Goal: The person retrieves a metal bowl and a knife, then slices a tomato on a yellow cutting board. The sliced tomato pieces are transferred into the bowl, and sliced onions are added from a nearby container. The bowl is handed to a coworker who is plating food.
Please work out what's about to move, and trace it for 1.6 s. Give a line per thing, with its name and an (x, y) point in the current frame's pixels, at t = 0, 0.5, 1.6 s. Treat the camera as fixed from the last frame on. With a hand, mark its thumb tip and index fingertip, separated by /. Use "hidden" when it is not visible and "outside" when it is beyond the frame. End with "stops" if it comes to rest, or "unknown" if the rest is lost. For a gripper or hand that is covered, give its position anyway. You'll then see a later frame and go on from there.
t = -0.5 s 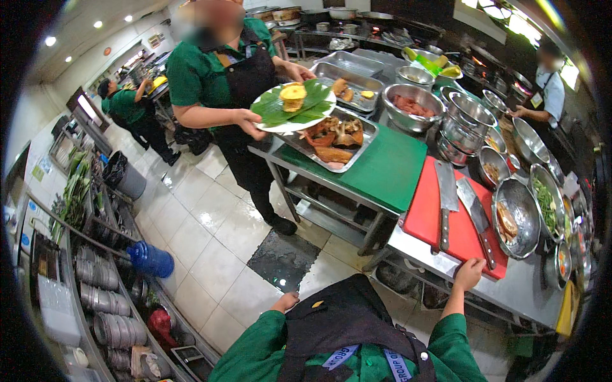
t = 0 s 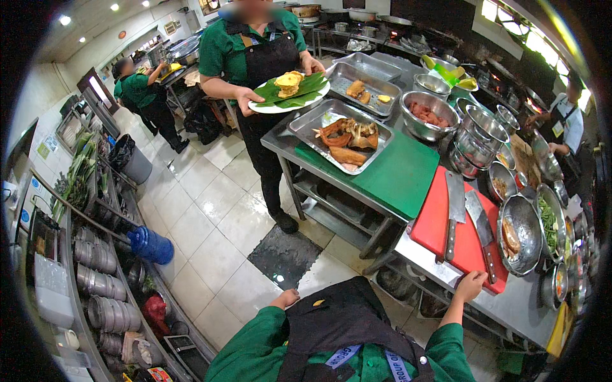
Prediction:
left hand: (301, 298)/(298, 296) (302, 296)/(300, 292) (221, 204)/(232, 189)

